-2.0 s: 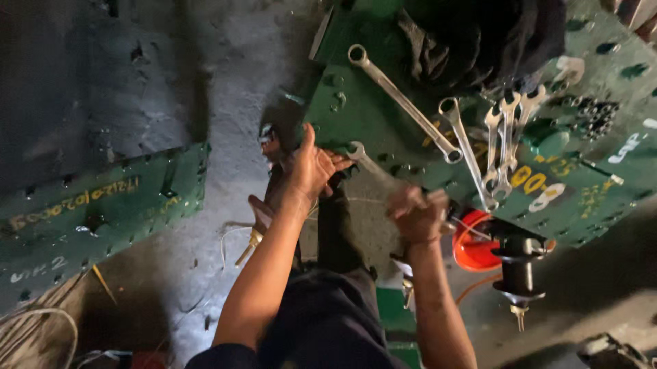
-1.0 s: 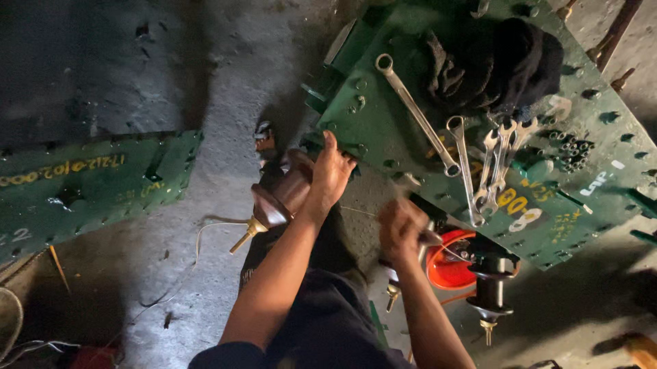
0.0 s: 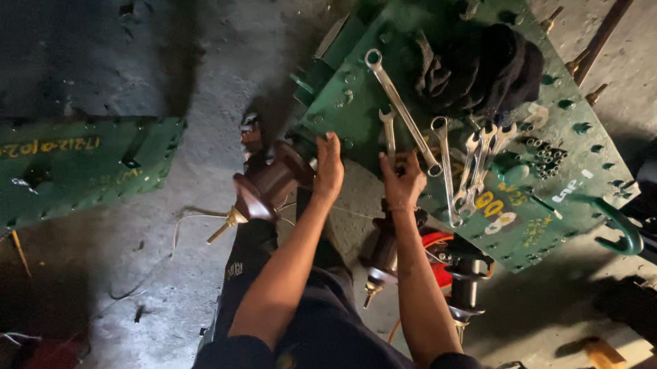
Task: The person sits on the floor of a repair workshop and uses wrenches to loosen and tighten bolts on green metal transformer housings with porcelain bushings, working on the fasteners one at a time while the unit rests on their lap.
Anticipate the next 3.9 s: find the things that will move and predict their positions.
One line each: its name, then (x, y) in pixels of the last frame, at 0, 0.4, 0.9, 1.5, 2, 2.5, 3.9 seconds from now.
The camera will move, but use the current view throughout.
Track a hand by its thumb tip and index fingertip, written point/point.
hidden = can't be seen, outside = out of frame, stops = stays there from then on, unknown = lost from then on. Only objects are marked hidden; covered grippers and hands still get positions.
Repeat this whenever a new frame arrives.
short open-ended steel wrench: (391, 149) (387, 149) (386, 150) (388, 149) (386, 156) (358, 174) (404, 226)
long double-ring steel wrench: (403, 113) (403, 113) (403, 113) (403, 113) (403, 113) (403, 113) (419, 139)
left hand: (329, 135)/(323, 132) (321, 132)/(326, 127) (321, 130)/(333, 128) (326, 127)/(331, 122) (332, 128)/(337, 132) (326, 126)/(338, 135) (467, 173)/(469, 165)
right hand: (382, 156)/(396, 161) (378, 154)/(392, 160) (377, 155)/(391, 162) (379, 154)/(393, 160) (376, 159)/(386, 169) (360, 184)/(364, 190) (396, 232)/(392, 243)

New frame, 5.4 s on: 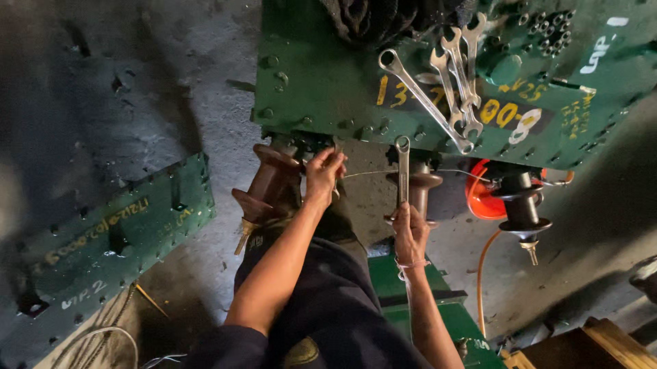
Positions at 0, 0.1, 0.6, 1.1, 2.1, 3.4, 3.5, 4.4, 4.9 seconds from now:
long double-ring steel wrench: (403, 205) (402, 205) (383, 203) (388, 164) (389, 150) (415, 131) (413, 149) (345, 98) (354, 75)
left hand: (340, 154)/(342, 152) (342, 152)/(344, 148) (341, 139)/(343, 137) (347, 125)/(336, 122) (337, 120)/(338, 140) (351, 138)/(341, 143) (345, 135)/(336, 128) (352, 128)/(354, 123) (360, 121)/(358, 110)
right hand: (407, 206)/(395, 220) (404, 207)/(392, 222) (387, 204)/(376, 219) (386, 166)/(394, 174) (380, 148)/(400, 165) (401, 138)/(421, 146) (389, 150)/(409, 158) (325, 81)/(346, 98) (336, 67)/(352, 81)

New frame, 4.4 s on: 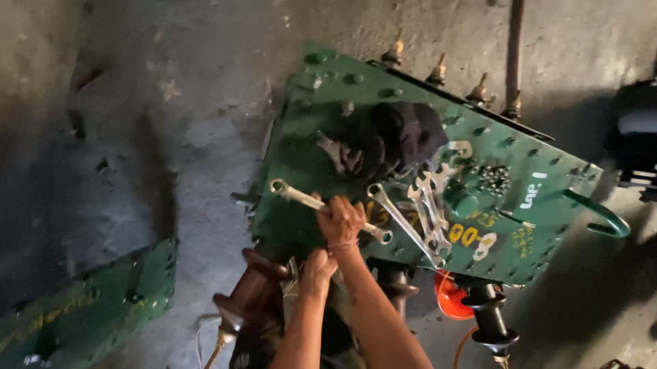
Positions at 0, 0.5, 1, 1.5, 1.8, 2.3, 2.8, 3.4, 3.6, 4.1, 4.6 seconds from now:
short open-ended steel wrench: hidden hidden (355, 236) (354, 229) (364, 234) (363, 229) (361, 228) (362, 226) (360, 228) (360, 239) hidden
long double-ring steel wrench: (331, 210) (337, 194) (347, 179) (351, 173) (350, 177) (347, 178) (349, 173) (351, 171) (351, 171) (347, 178) (324, 199)
left hand: (335, 235)/(336, 231) (343, 230)/(342, 220) (341, 207)/(340, 214) (359, 214)/(358, 219) (351, 202)/(353, 207) (354, 204)/(358, 202) (352, 199)/(357, 198) (355, 195)/(359, 195) (355, 196)/(358, 198) (350, 211)/(352, 209) (330, 227)/(336, 213)
right hand: (316, 198)/(333, 214) (326, 186)/(338, 198) (331, 170)/(346, 182) (336, 165)/(352, 176) (333, 168)/(348, 178) (328, 169)/(347, 182) (333, 163)/(352, 177) (332, 164)/(346, 165) (335, 162)/(350, 173) (333, 174)/(345, 177) (315, 189)/(330, 202)

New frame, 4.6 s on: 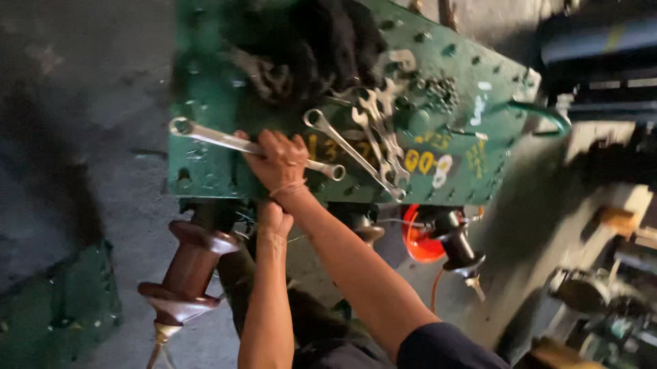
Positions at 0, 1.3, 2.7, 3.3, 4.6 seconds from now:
long double-ring steel wrench: (259, 150) (255, 153) (273, 142) stops
left hand: (277, 188)/(282, 173) (270, 190)/(283, 178) (285, 180)/(284, 170) (279, 170)/(284, 165) (271, 175)/(278, 160)
right hand: (245, 140)/(265, 152) (235, 139)/(258, 153) (250, 127)/(274, 142) stops

